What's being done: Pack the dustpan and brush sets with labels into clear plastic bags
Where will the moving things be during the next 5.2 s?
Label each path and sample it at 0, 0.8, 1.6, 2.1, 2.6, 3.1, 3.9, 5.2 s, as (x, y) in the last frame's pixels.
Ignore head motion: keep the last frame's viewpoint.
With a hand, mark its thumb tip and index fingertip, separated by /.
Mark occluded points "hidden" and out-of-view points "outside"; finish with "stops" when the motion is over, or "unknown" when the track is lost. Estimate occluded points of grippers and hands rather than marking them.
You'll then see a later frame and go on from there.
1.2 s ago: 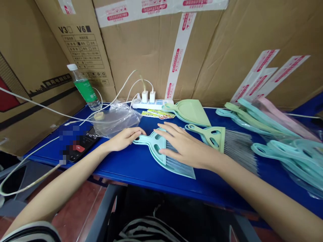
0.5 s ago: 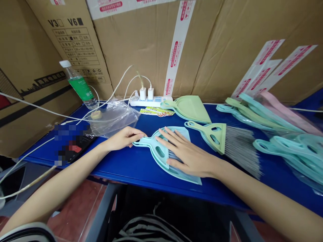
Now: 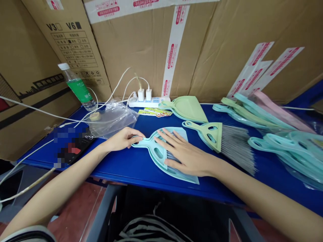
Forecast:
colorful paper label: hidden hidden hidden (157, 112) (175, 121) (180, 144) (177, 154) (177, 154)
left hand: (145, 140)/(147, 142) (142, 140)/(143, 144) (140, 141)/(142, 146) (140, 142)/(142, 146) (140, 141)/(142, 146) (140, 141)/(142, 146) (140, 141)/(143, 145) (142, 139)/(143, 143)
right hand: (160, 163)/(152, 140) (189, 131)/(178, 127) (169, 117)/(168, 118) (166, 114)/(165, 116) (178, 123)/(176, 127) (180, 157)/(178, 159) (172, 166)/(166, 139) (201, 127)/(196, 124)

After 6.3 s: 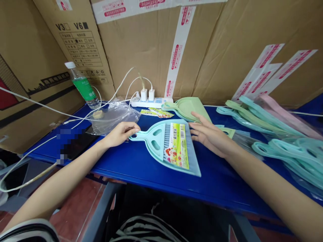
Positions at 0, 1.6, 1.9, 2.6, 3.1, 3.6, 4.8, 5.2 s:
light blue dustpan and brush set: (167, 143) (179, 131) (196, 130) (193, 134) (182, 137) (179, 138) (160, 138) (154, 137)
colorful paper label: (177, 145) (190, 129) (208, 129) (206, 134) (193, 137) (190, 139) (169, 139) (162, 138)
clear plastic bag: (116, 118) (123, 125) (130, 132) (135, 132) (137, 133) (147, 141) (154, 141) (153, 140)
left hand: (141, 130)/(138, 135) (123, 128)/(126, 131) (141, 132)/(145, 131) (145, 131)/(150, 127) (125, 117)/(126, 121) (139, 127)/(141, 130) (127, 125)/(133, 127) (123, 122)/(128, 123)
right hand: (188, 123)/(183, 109) (187, 130)/(181, 115) (207, 128)/(203, 113) (204, 131)/(200, 116) (190, 136)/(185, 124) (188, 137)/(183, 124) (187, 141)/(182, 129) (187, 142)/(181, 131)

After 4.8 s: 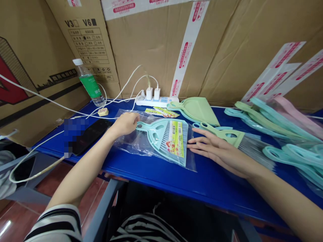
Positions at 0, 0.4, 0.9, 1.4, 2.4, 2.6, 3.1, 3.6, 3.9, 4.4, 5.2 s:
light blue dustpan and brush set: (165, 138) (158, 136) (159, 138) (161, 140) (169, 142) (172, 140) (175, 141) (176, 139) stops
colorful paper label: (175, 138) (167, 137) (169, 139) (169, 143) (174, 149) (177, 147) (178, 148) (182, 146) (182, 146) (181, 144) (179, 145)
clear plastic bag: (158, 141) (158, 139) (159, 141) (163, 145) (172, 153) (175, 152) (177, 152) (178, 150) (178, 150) (178, 147) (178, 147)
left hand: (132, 122)/(138, 125) (128, 120)/(133, 121) (131, 119)/(137, 119) (134, 118)/(137, 118) (142, 134)/(149, 127) (138, 131)/(148, 125) (155, 135)/(161, 132) (169, 161)/(181, 155) (169, 160)/(181, 154) (166, 154)/(172, 154) (161, 181)/(169, 161)
right hand: (194, 141)/(188, 129) (195, 143)/(188, 131) (191, 143)/(185, 135) (194, 140)/(187, 138) (206, 144)/(187, 138) (208, 147)/(191, 139) (208, 158)/(206, 158) (202, 159)/(191, 137) (200, 155)/(189, 138) (200, 161)/(184, 155) (197, 159)/(196, 166)

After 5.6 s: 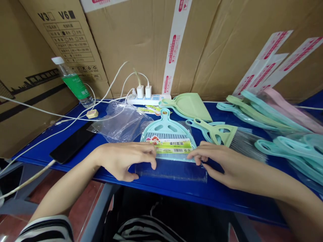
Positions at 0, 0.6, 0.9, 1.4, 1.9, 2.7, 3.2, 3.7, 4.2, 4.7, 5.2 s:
clear plastic bag: (169, 148) (169, 145) (169, 140) stops
left hand: (135, 176)/(154, 175) (155, 164)/(154, 168) (154, 150)/(150, 155) (154, 142)/(152, 147) (148, 140)/(156, 139) (144, 142)/(153, 145) (143, 142)/(144, 145) (145, 139)/(143, 144) (146, 141)/(142, 145) (144, 141)/(144, 144) (153, 148)/(166, 148)
right hand: (199, 161)/(186, 162) (193, 164)/(183, 157) (188, 165)/(185, 159) (187, 147)/(191, 150) (192, 144)/(182, 141) (194, 149)/(181, 150) (194, 148)/(193, 154) (191, 147)/(194, 153) (189, 144)/(195, 151) (189, 144)/(196, 152) (178, 156)/(169, 149)

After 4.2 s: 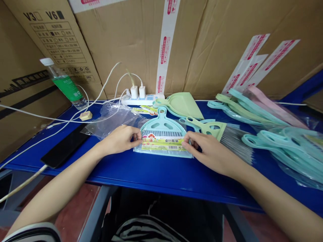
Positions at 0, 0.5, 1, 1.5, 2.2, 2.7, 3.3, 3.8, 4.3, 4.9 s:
left hand: (141, 141)/(137, 145) (139, 141)/(139, 143) (148, 147)/(161, 147) (145, 143)/(156, 146) (132, 137)/(139, 143) (135, 139)/(139, 143) (150, 143)/(158, 143) (140, 141)/(151, 143) (143, 141)/(149, 144) (138, 140)/(151, 143)
right hand: (182, 142)/(187, 149) (182, 142)/(188, 149) (172, 154)/(163, 148) (174, 149)/(167, 148) (182, 142)/(192, 154) (181, 141)/(185, 149) (180, 147)/(163, 144) (188, 144)/(179, 147) (182, 143)/(178, 144) (186, 143)/(172, 145)

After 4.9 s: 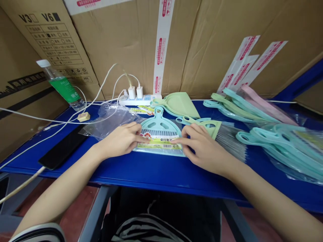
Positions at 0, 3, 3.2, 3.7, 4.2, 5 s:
light blue dustpan and brush set: (159, 133) outside stops
clear plastic bag: (159, 136) outside stops
green dustpan: (179, 105) (179, 105) (179, 105) (179, 105) (179, 105) (172, 112)
green brush with gray bristles: (215, 130) (215, 130) (215, 130) (213, 139) (219, 141) (234, 128)
left hand: (136, 139)/(149, 142) (149, 143)/(153, 147) (134, 127)/(137, 125) (121, 125)/(118, 125) (159, 117)/(163, 114) (159, 120)/(156, 123)

